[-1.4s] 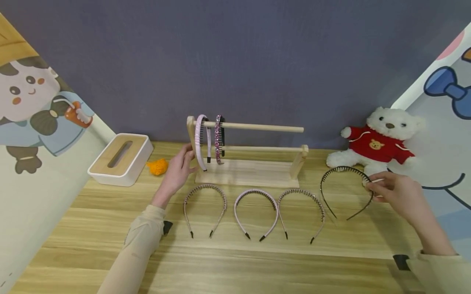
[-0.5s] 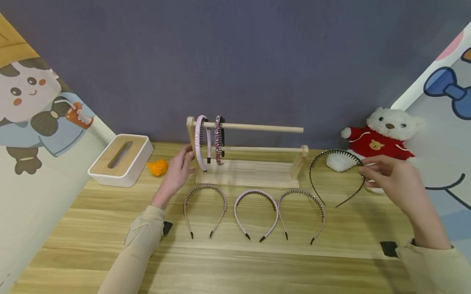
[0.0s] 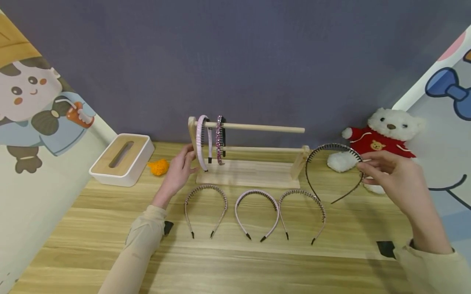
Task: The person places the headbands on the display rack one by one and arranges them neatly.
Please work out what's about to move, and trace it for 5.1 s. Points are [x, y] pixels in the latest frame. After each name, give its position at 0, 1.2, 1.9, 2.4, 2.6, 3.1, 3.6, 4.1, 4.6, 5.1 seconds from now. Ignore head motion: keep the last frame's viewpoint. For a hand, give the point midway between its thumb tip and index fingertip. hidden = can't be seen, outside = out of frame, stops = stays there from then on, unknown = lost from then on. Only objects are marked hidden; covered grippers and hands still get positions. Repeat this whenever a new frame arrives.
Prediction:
black headband with silver rhinestones: [334, 169] [320, 149] [311, 139] [302, 132] [296, 130] [280, 127] [261, 127] [248, 127] [240, 133] [239, 137]
right hand: [364, 164] [346, 149] [332, 145] [319, 141] [313, 140] [293, 141] [270, 142] [253, 143] [243, 148] [240, 152]

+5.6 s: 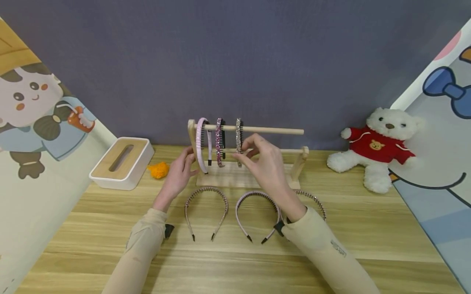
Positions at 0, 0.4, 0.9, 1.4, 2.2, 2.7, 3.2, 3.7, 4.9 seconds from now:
thin mauve beaded toothed headband: [309, 203] [309, 203] [309, 203] [309, 203] [309, 203] [309, 203] [309, 203] [309, 203] [303, 214]
right hand: [240, 154] [244, 155] [264, 160] [279, 164] [300, 177] [311, 183] [316, 190] [317, 195] [317, 199]

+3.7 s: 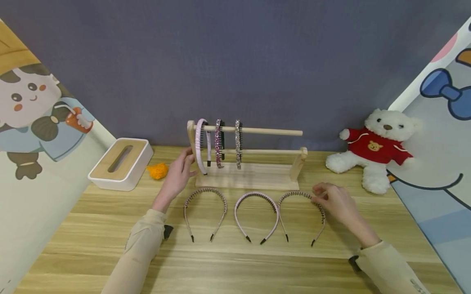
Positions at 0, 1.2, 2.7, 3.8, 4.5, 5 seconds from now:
thin mauve beaded toothed headband: [301, 215] [302, 215] [308, 206] [312, 195] [314, 190] [321, 181]
right hand: [316, 196] [316, 200] [327, 188] [337, 183] [343, 179] [344, 171]

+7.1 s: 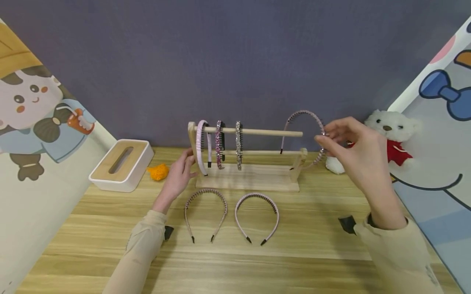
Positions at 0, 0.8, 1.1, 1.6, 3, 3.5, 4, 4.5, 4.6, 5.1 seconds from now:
thin mauve beaded toothed headband: [303, 137] [286, 131] [278, 131] [266, 136] [260, 148] stops
right hand: [326, 135] [303, 128] [293, 128] [277, 133] [261, 140] [268, 144] [277, 162] [274, 184] [273, 188] [273, 198]

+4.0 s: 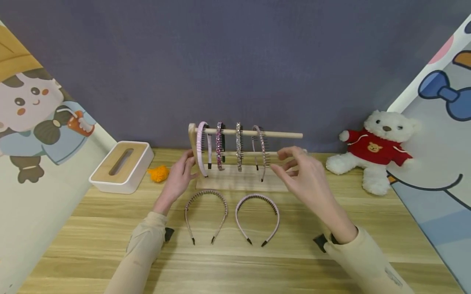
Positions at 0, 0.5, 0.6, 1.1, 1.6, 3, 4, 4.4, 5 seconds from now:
light pink wrapped headband with black tips: [258, 218] [258, 218] [258, 218] [258, 218] [257, 218] [258, 216] [269, 210] [273, 207] [281, 206]
right hand: [277, 162] [274, 185] [274, 189] [274, 199] [273, 206] [275, 206] [287, 199] [292, 195] [301, 195]

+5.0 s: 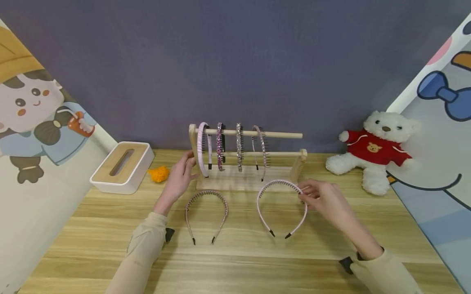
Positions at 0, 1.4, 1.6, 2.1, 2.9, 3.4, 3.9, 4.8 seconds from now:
light pink wrapped headband with black tips: [282, 206] [303, 190] [304, 189] [309, 184] [318, 175] [321, 166] [322, 159] [316, 142]
right hand: [301, 195] [326, 182] [329, 180] [334, 177] [343, 173] [343, 167] [343, 163] [331, 153]

